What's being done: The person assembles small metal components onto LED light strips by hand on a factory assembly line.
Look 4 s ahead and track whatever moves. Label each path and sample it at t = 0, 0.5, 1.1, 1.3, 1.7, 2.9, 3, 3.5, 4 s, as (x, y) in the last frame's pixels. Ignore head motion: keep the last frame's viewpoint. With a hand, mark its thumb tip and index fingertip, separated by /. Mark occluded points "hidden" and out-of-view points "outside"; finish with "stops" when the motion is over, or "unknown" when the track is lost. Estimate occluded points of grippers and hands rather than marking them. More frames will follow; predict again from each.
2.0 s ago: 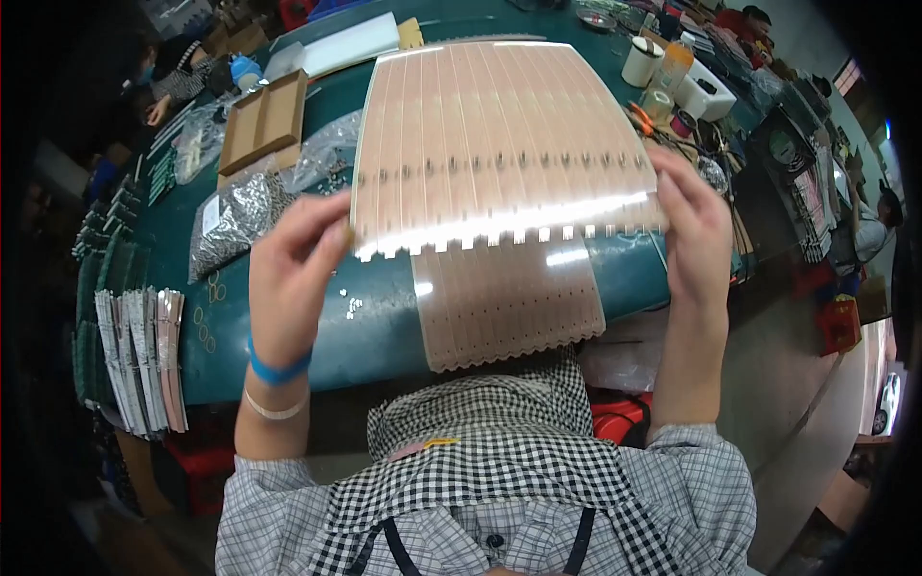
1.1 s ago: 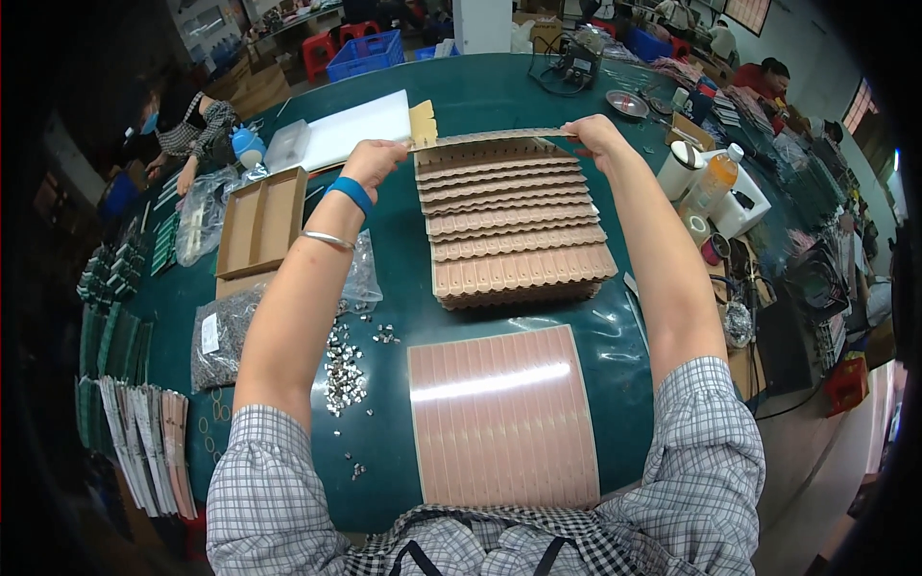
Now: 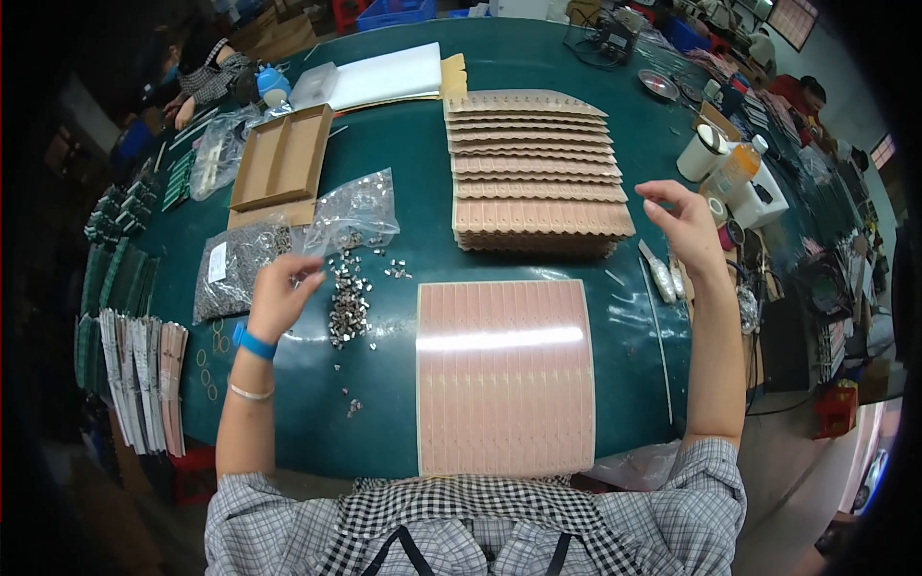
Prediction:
small silver metal connector: hidden hidden hidden hidden hidden hidden hidden (481, 440) (521, 470)
left hand: (320, 278)/(319, 263) (316, 347)/(314, 334) (323, 355)/(320, 339) (323, 355)/(321, 339) (321, 356)/(319, 340) (361, 356)/(360, 346) (375, 348)/(374, 340) (472, 439)/(482, 430) (469, 483)/(480, 460)
right hand: (648, 197)/(641, 186) (576, 94)/(580, 94) (572, 103)/(576, 103) (570, 106)/(575, 106) (577, 91)/(582, 93) (650, 227)/(642, 210) (637, 319)/(632, 299) (509, 472)/(510, 460) (522, 465)/(524, 462)

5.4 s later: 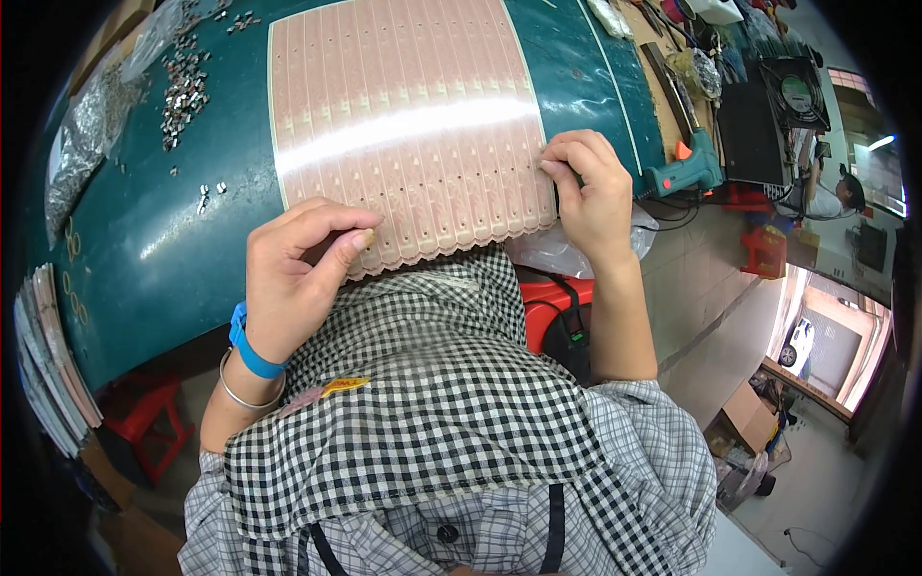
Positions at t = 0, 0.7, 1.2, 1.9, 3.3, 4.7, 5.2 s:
small silver metal connector: (543, 161) (540, 167) (525, 168) (525, 168) (525, 168) hidden hidden
left hand: (363, 234)/(372, 219) (365, 231)/(372, 216) (408, 228)/(399, 175) (438, 254)/(421, 171) (228, 198)/(224, 187) (424, 250)/(429, 244) (421, 243)/(434, 239)
right hand: (554, 160)/(554, 155) (555, 167)/(554, 155) (434, 234)/(421, 217) (444, 264)/(434, 240) (543, 172)/(537, 148) (437, 249)/(432, 229) (435, 253)/(429, 231)

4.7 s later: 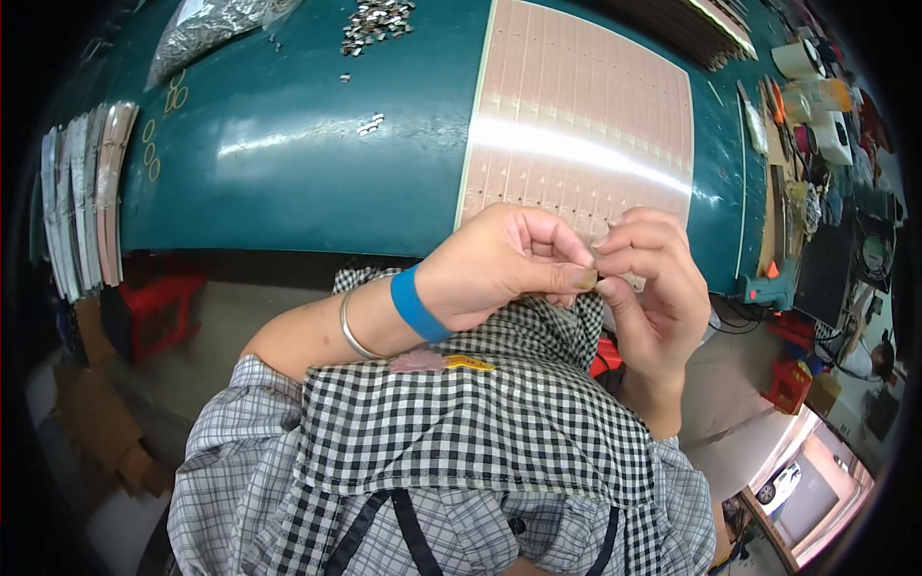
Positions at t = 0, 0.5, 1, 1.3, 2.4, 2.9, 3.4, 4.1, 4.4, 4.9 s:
small silver metal connector: hidden hidden hidden hidden (365, 126) (357, 116) (570, 227) (641, 229) (636, 233) (631, 230)
left hand: (584, 271)/(586, 267) (580, 263)/(585, 263) (547, 240)/(566, 217) (357, 128)/(360, 100) (357, 126)/(347, 119) (347, 111)/(344, 109) (556, 208)/(553, 194) (409, 136)/(410, 115) (361, 134)/(357, 116) (356, 123)/(351, 117)
right hand: (591, 274)/(604, 257) (584, 277)/(595, 256) (637, 242)/(650, 232) (654, 235)/(660, 227) (653, 235)/(659, 231) (651, 232)/(655, 229) (607, 237)/(605, 215) (639, 237)/(648, 223) stops

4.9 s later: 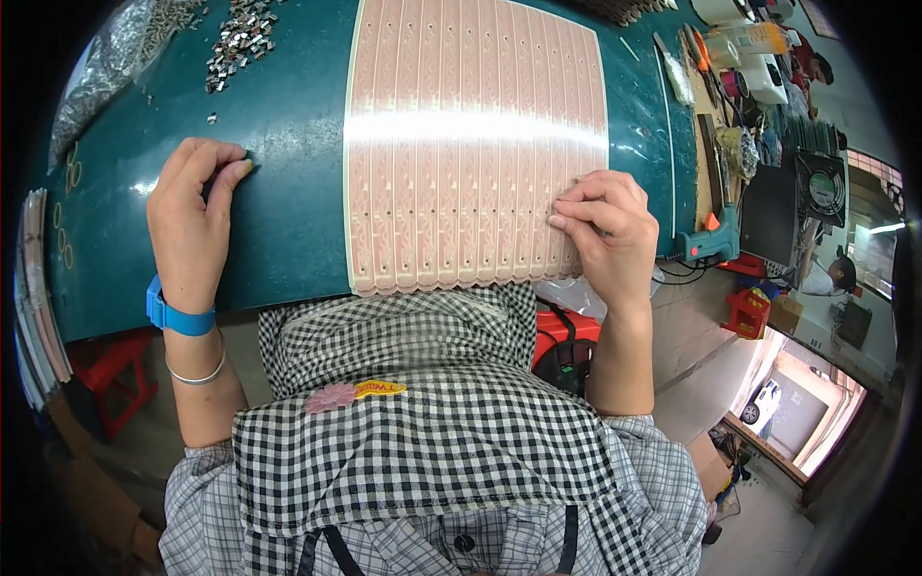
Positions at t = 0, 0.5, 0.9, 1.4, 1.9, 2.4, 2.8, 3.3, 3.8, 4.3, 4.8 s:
small silver metal connector: (249, 157) (364, 203) (458, 225) (517, 213) (547, 212) (543, 213) (536, 211) hidden hidden hidden hidden
small silver metal connector: hidden (225, 177) (225, 177) (225, 177) (233, 173) (231, 171) (225, 162) (420, 223) (464, 263) (534, 204) (533, 210)
small silver metal connector: hidden (211, 119) (211, 119) (211, 119) (211, 119) (211, 119) (211, 119) (211, 119) (211, 119) (221, 120) (245, 135)
left hand: (238, 162)/(232, 156) (350, 190)/(367, 187) (443, 207)/(467, 232) (433, 215)/(452, 177) (227, 182)/(218, 170) (224, 176)/(215, 174) (217, 169)/(213, 165) (398, 230)/(403, 216) (452, 259)/(436, 193) (218, 121)/(208, 109) (239, 139)/(233, 129)
right hand: (557, 216)/(563, 206) (582, 212)/(589, 180) (468, 242)/(474, 215) (509, 220)/(518, 202) (550, 217)/(555, 206) (546, 217)/(553, 207) (545, 217)/(548, 206) (535, 225)/(541, 196) (465, 269)/(468, 253) (538, 210)/(544, 203) (537, 212)/(542, 208)

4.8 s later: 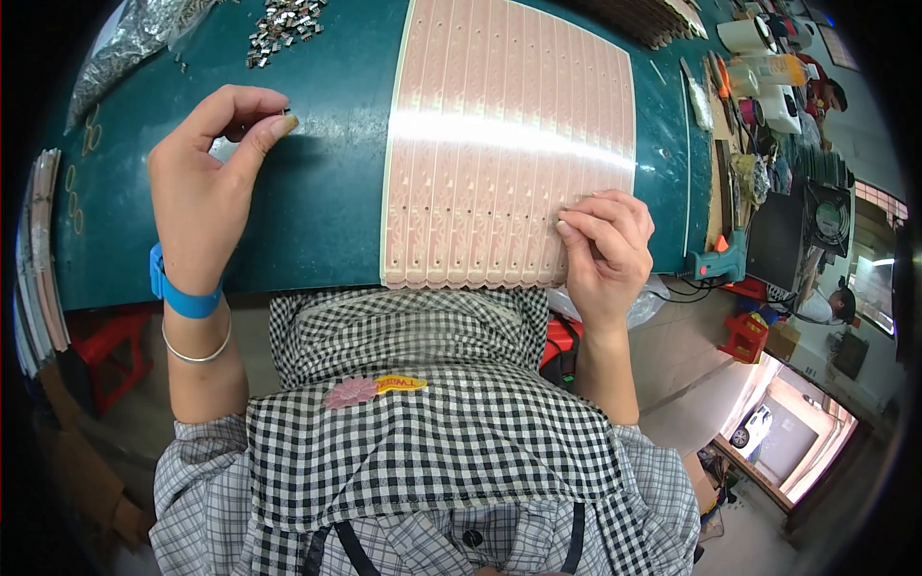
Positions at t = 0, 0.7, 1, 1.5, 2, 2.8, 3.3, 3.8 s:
small silver metal connector: (288, 112) (333, 155) (385, 196) (475, 276) (533, 215) stops
left hand: (279, 117)/(274, 105) (323, 161)/(321, 147) (373, 202)/(377, 182) (470, 282)/(474, 227) (276, 62)/(261, 50) (316, 123)/(306, 113) (359, 205)/(362, 185) (378, 223)/(382, 201)
right hand: (561, 221)/(568, 218) (558, 223)/(563, 219) (561, 228)/(569, 211) (477, 287)/(481, 265) (543, 225)/(545, 210) (550, 224)/(554, 213) stops

